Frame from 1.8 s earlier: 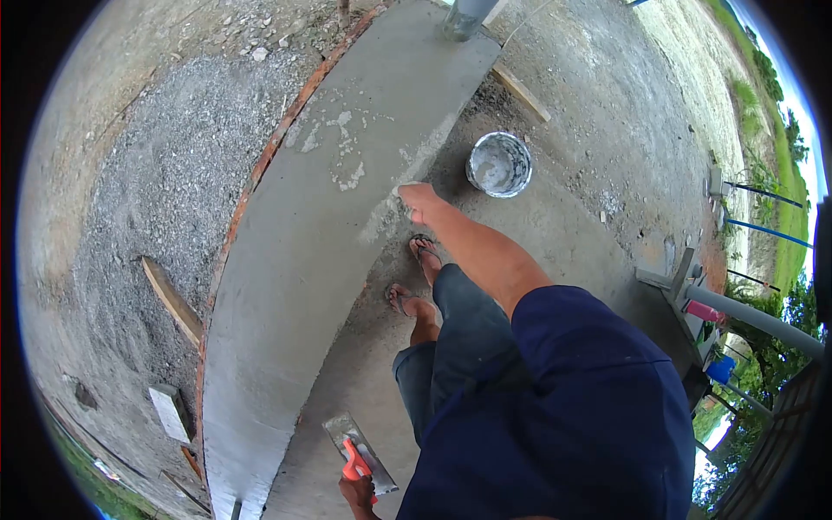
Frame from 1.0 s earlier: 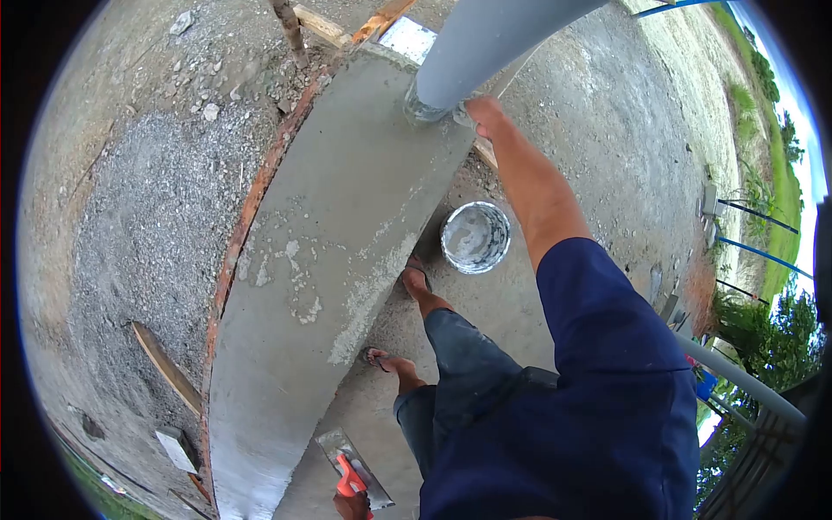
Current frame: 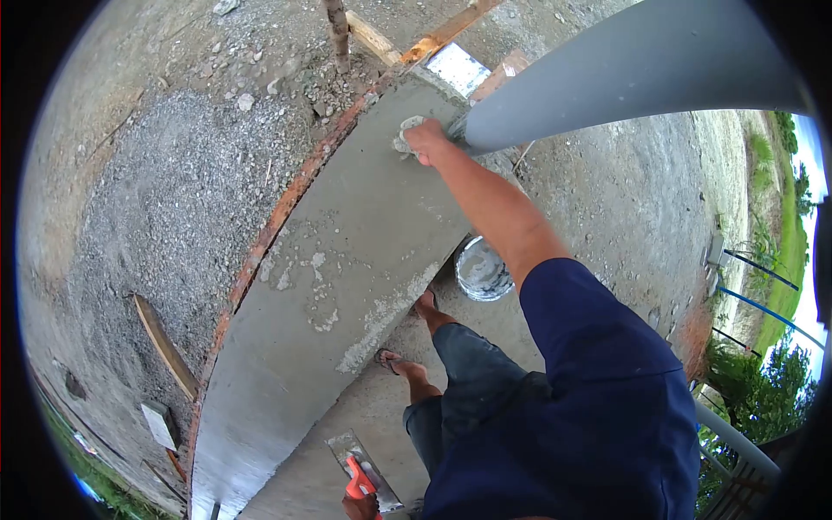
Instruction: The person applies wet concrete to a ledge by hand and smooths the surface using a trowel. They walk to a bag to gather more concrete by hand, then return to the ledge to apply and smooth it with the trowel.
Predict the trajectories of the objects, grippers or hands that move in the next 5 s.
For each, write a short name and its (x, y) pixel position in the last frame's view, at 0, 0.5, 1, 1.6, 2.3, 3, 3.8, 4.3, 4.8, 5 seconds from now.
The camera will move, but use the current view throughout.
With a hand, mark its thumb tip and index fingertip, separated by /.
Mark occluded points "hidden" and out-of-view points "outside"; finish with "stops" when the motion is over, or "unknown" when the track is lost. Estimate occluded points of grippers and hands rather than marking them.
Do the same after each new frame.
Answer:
steel trowel with orange handle: (360, 474) (375, 469) (372, 468) (388, 492) (391, 495) (379, 494) (358, 498) (352, 495) (259, 428) (241, 399)
left hand: (367, 482)/(366, 481) (381, 477)/(382, 477) (379, 486)/(377, 483) (395, 503)/(390, 497) (401, 504)/(402, 502) (388, 502)/(387, 502) (363, 507)/(366, 507) (358, 505)/(360, 506) (267, 442)/(264, 441) (252, 410)/(252, 408)
right hand: (412, 136)/(415, 135) (415, 87)/(418, 90) (422, 137)/(424, 137) (270, 317)/(272, 308) (211, 405)/(212, 401) (225, 381)/(224, 374) (203, 422)/(196, 419) (243, 353)/(232, 349) (313, 359)/(293, 346) (398, 351)/(386, 337)

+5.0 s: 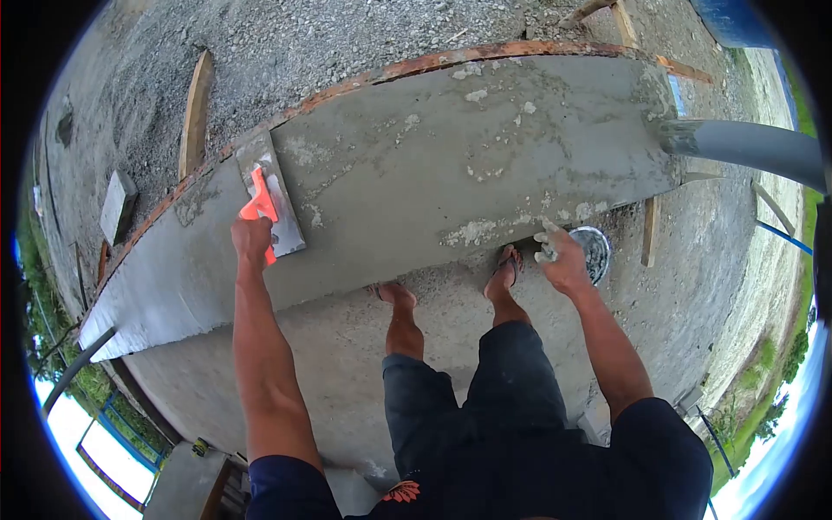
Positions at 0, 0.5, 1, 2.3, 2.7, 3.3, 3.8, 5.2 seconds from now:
steel trowel with orange handle: (268, 195) (415, 163) (504, 101) (596, 162) (613, 172) (602, 207) (609, 146) (621, 201)
left hand: (271, 219)/(271, 218) (400, 195)/(394, 192) (495, 122)/(488, 124) (570, 173)/(558, 165) (589, 177)/(580, 168) (582, 207)/(574, 194) (592, 154)/(584, 148) (635, 229)/(622, 224)
right hand: (542, 256)/(541, 232) (608, 277)/(612, 261) (604, 302)/(607, 291) (604, 314)/(605, 303) (606, 319)/(606, 307) (601, 324)/(601, 314) (601, 325)/(600, 315) (621, 322)/(620, 312)

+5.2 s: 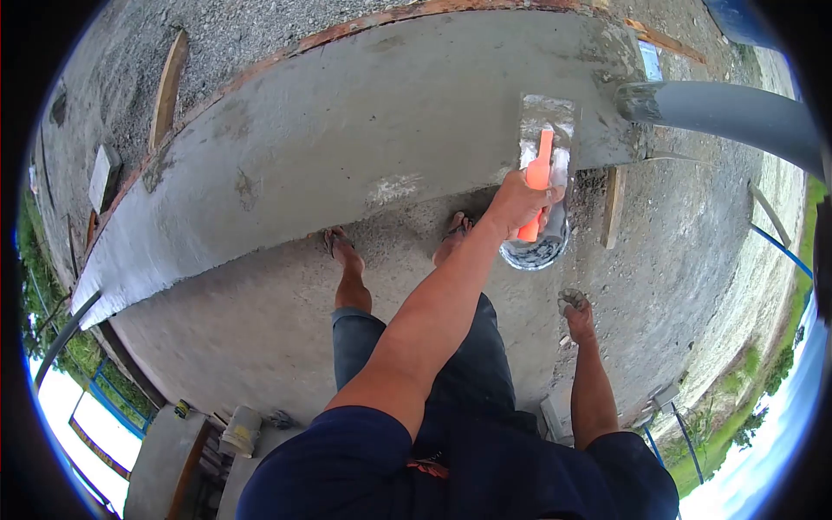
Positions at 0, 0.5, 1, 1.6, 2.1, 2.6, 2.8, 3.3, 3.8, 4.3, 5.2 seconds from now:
steel trowel with orange handle: (542, 162) (254, 216) (237, 197) (141, 221) (149, 192) (169, 176) (175, 172) (218, 145) (124, 236) (152, 216) (157, 271)
left hand: (556, 195)/(544, 190) (280, 235)/(280, 233) (245, 224)/(244, 220) (138, 234)/(139, 235) (145, 210)/(145, 208) (160, 199)/(162, 192) (172, 187)/(174, 185) (215, 168)/(214, 163) (124, 248)/(126, 246) (148, 240)/(149, 232) (164, 282)/(165, 280)
right hand: (562, 304)/(562, 293) (519, 293)/(517, 280) (497, 292)/(497, 280) (444, 302)/(449, 290) (422, 282)/(426, 268) (440, 275)/(440, 263) (457, 277)/(459, 267) (450, 287)/(455, 273) (352, 315)/(363, 303) (323, 283)/(336, 270) (386, 308)/(395, 295)

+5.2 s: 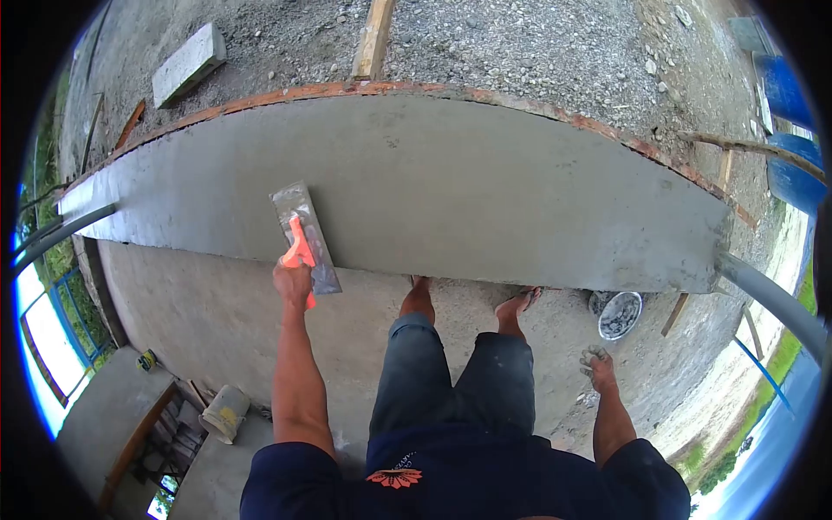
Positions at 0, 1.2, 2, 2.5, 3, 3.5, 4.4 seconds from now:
steel trowel with orange handle: (304, 240) (382, 140) (356, 141) (473, 225) (430, 211) (624, 268) (612, 250)
left hand: (315, 261)/(314, 257) (354, 159)/(350, 144) (349, 169)/(347, 173) (443, 249)/(437, 243) (422, 237)/(418, 233) (609, 278)/(604, 266) (611, 263)/(609, 259)
right hand: (589, 356)/(589, 347) (583, 352)/(583, 342) (580, 351)/(579, 342) (595, 363)/(594, 353) (579, 351)/(578, 342) (608, 384)/(608, 376) (614, 394)/(613, 387)

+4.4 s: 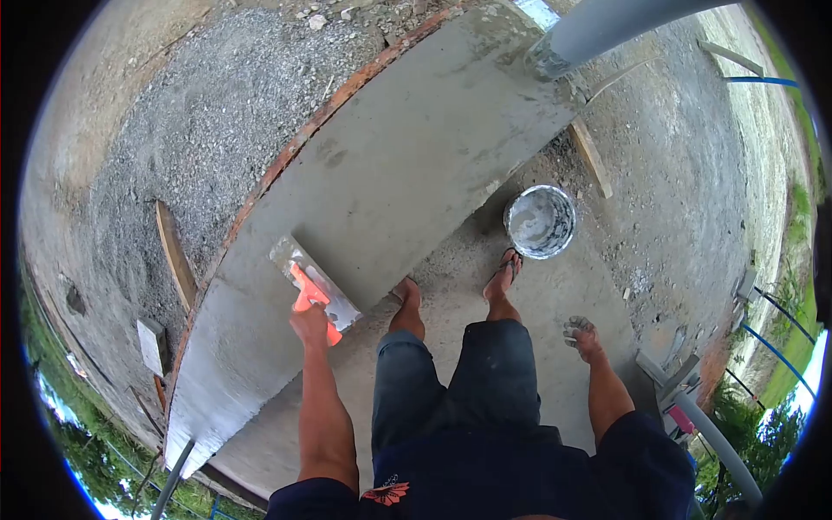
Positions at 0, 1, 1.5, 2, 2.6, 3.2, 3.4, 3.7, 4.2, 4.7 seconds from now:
steel trowel with orange handle: (313, 289) (578, 100) (578, 106) (586, 196) (521, 256) (557, 119) (579, 101) (601, 122) (568, 134) (538, 171)
left hand: (327, 296)/(325, 294) (573, 106)/(562, 101) (577, 114)/(567, 106) (579, 213)/(576, 207) (515, 277)/(509, 271) (544, 124)/(537, 116) (572, 104)/(563, 95) (591, 121)/(582, 113) (551, 125)/(547, 116) (519, 151)/(519, 146)
right hand: (570, 331)/(570, 320) (604, 325)/(600, 317) (612, 312)/(607, 305) (563, 248)/(559, 241) (613, 141)/(614, 157) (632, 200)/(630, 187) (625, 263)/(625, 253) (612, 287)/(613, 275) (603, 296)/(603, 283) (592, 304)/(592, 290)

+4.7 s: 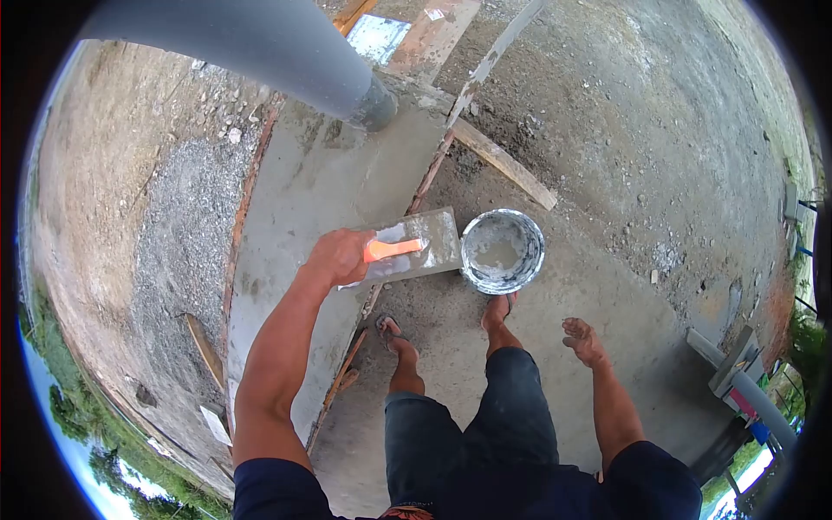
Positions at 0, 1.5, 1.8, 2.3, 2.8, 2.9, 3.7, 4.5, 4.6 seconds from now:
steel trowel with orange handle: (397, 248) (302, 124) (291, 135) (319, 90) (269, 180) (272, 164) (268, 265) (270, 327) (264, 329)
left hand: (361, 241)/(364, 232) (320, 144)/(316, 144) (295, 155)/(295, 152) (314, 112)/(312, 111) (267, 195)/(266, 198) (269, 180)/(268, 184) (276, 280)/(267, 282) (277, 361)/(271, 362) (271, 360)/(265, 361)
right hand: (566, 340)/(567, 321) (585, 333)/(587, 316) (554, 325)/(558, 308) unknown

